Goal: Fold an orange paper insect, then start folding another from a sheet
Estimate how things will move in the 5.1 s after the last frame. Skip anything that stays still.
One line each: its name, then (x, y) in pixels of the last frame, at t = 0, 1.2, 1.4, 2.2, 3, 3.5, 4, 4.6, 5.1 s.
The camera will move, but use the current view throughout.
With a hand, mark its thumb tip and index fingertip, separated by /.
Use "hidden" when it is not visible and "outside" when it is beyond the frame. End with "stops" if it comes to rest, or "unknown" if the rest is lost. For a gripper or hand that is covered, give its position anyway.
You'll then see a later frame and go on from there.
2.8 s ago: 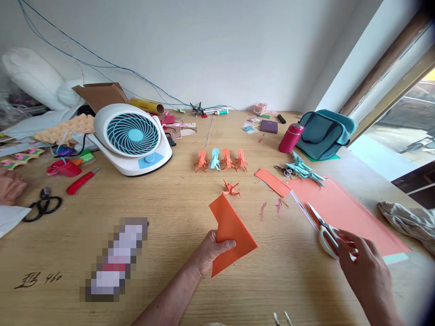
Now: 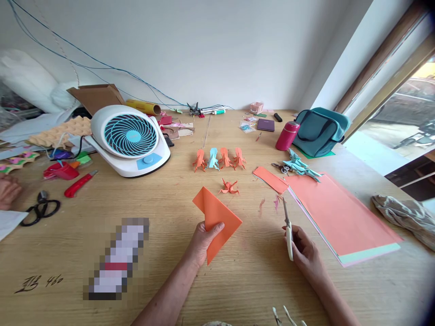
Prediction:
folded orange paper sheet: (217, 220) (210, 215) (210, 215) (212, 216) (213, 216) (215, 217) (214, 219) (218, 218) (215, 216)
white-handled scissors: (288, 231) (257, 259) (256, 259) (255, 258) (251, 268) (251, 256) (254, 255) (256, 256) (256, 259)
left hand: (225, 224)/(224, 224) (217, 219)/(216, 218) (217, 218)/(216, 218) (216, 217)/(217, 218) (213, 213)/(217, 221) (220, 221)/(220, 219) (220, 226)/(220, 223) stops
right hand: (285, 237)/(283, 229) (260, 264)/(251, 275) (261, 264)/(248, 277) (259, 261)/(245, 281) (257, 271)/(240, 292) (258, 259)/(241, 276) (260, 258)/(241, 273) (261, 260)/(243, 276) (262, 262)/(248, 280)

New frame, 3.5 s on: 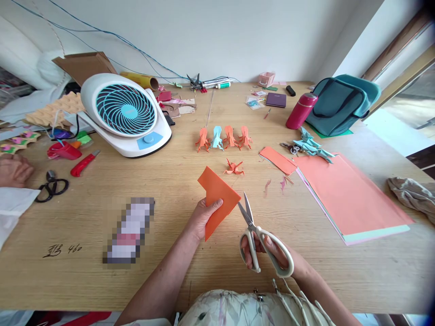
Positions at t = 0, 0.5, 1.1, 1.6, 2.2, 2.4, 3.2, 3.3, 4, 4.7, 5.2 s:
folded orange paper sheet: (219, 197) (218, 198) (222, 198) (219, 196) (217, 197) (216, 199) (219, 202) (219, 202) (221, 208) (224, 212) (225, 214)
white-handled scissors: (258, 235) (259, 235) (261, 235) (261, 238) (259, 238) (257, 238) (256, 237) (256, 237) (252, 233) (252, 228) (250, 225)
left hand: (224, 200)/(224, 199) (224, 205)/(224, 203) (226, 205)/(225, 204) (223, 205)/(223, 203) (223, 207)/(225, 202) (221, 207)/(223, 201) (223, 212)/(226, 206) (223, 212)/(226, 207) (226, 218)/(228, 214) (229, 222)/(234, 217) (231, 224)/(235, 220)
right hand: (263, 237)/(244, 251) (265, 236)/(245, 248) (266, 238)/(247, 251) (267, 240)/(251, 254) (263, 241)/(252, 257) (261, 241)/(250, 258) (259, 239)/(249, 256) (259, 239)/(248, 256) (256, 235)/(244, 251) (254, 228)/(243, 245) (253, 224)/(239, 241)

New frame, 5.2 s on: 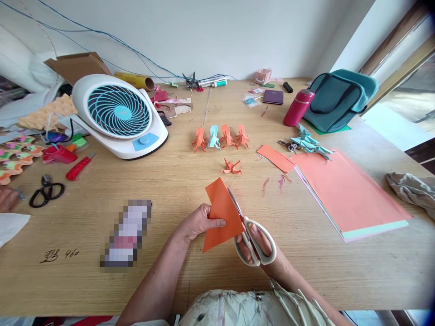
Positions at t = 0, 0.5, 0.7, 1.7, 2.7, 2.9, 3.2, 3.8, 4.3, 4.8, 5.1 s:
folded orange paper sheet: (222, 215) (222, 215) (223, 215) (224, 218) (224, 220) (224, 221) (226, 214) (224, 211) (217, 202) (214, 201) (211, 199)
white-handled scissors: (247, 225) (247, 223) (247, 223) (245, 220) (245, 219) (245, 218) (266, 209) (278, 198) (315, 176) (294, 149) (319, 179)
orange paper strip: hidden hidden hidden hidden hidden hidden hidden (250, 191) (288, 171) (273, 159) (273, 159)
left hand: (228, 225)/(232, 220) (230, 229)/(235, 221) (231, 229)/(236, 221) (232, 233)/(233, 230) (234, 235)/(235, 230) (234, 235)/(236, 230) (232, 227)/(234, 221) (228, 215)/(227, 210) (221, 203)/(221, 201) (219, 201)/(219, 201) (211, 193)/(213, 199)
right hand: (250, 224)/(236, 241) (250, 222)/(237, 238) (249, 221)/(234, 234) (247, 218)/(237, 236) (248, 217)/(236, 232) (249, 217)/(236, 232) (255, 216)/(251, 215) (267, 206)/(270, 203) (310, 187)/(316, 188) (293, 159)/(297, 159) (318, 184)/(324, 186)

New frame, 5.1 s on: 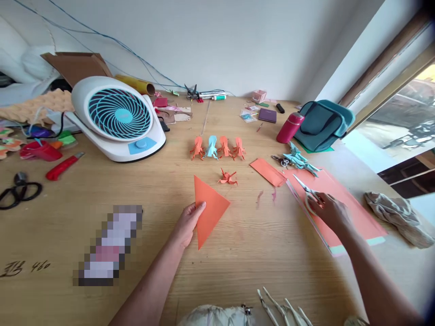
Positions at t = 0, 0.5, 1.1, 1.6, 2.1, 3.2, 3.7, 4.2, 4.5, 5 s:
folded orange paper sheet: (209, 207) (211, 206) (213, 207) (212, 209) (210, 213) (220, 231) (222, 234) (221, 240) (221, 240) (226, 242)
white-handled scissors: (310, 194) (328, 206) stops
left hand: (210, 202)/(210, 207) (207, 200)/(210, 200) (203, 197)/(215, 198) (200, 197)/(212, 201) (197, 201)/(209, 205) (242, 267)/(240, 241) (228, 251)/(233, 247) (232, 253)/(236, 250) (234, 253)/(236, 249) (234, 249)/(237, 251)
right hand: (309, 198)/(314, 200) (295, 209)/(292, 206) (221, 226)/(220, 220) (221, 229)/(218, 226) (223, 228)/(222, 233) (238, 239)/(239, 243) (249, 240)/(247, 241) (256, 243)/(248, 244) (257, 247)/(250, 248) (264, 243)/(259, 241)

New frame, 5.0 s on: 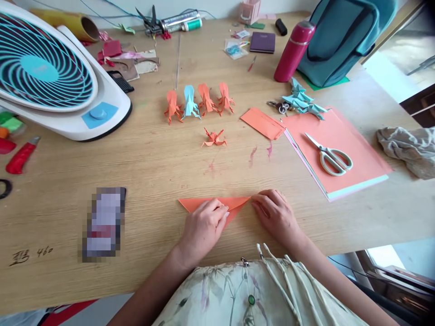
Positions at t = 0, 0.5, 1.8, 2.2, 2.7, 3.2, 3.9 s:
left hand: (224, 212)/(228, 213) (223, 208)/(226, 213) (226, 200)/(224, 204) stops
right hand: (255, 202)/(250, 201) (249, 198)/(248, 200) (247, 196)/(249, 199) (258, 204)/(251, 199) (250, 196)/(251, 200) (254, 195)/(255, 199) (259, 208)/(247, 192)

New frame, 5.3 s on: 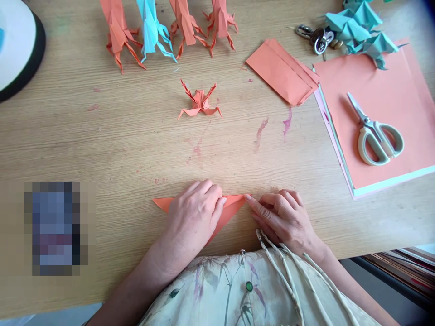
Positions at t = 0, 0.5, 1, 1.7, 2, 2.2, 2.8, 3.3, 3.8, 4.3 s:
folded orange paper sheet: (204, 207) (204, 208) (204, 208) (204, 209) (210, 215) (207, 216) (206, 216) (205, 216) (205, 217) (201, 214)
left hand: (220, 197)/(217, 206) (219, 197)/(216, 206) (218, 196)/(216, 205) (218, 197)/(215, 206) (204, 202)/(201, 208) (194, 203)/(191, 209) (191, 202)/(189, 209) (191, 202)/(188, 208) (186, 202)/(182, 207) (207, 225)/(219, 207)
right hand: (258, 209)/(247, 196) (256, 209)/(248, 197) (253, 212)/(244, 197) (254, 210)/(237, 197) (255, 211)/(238, 196) (256, 211)/(239, 196) (257, 210)/(239, 198) (258, 211)/(239, 200) (257, 210)/(234, 201) (252, 210)/(234, 202)

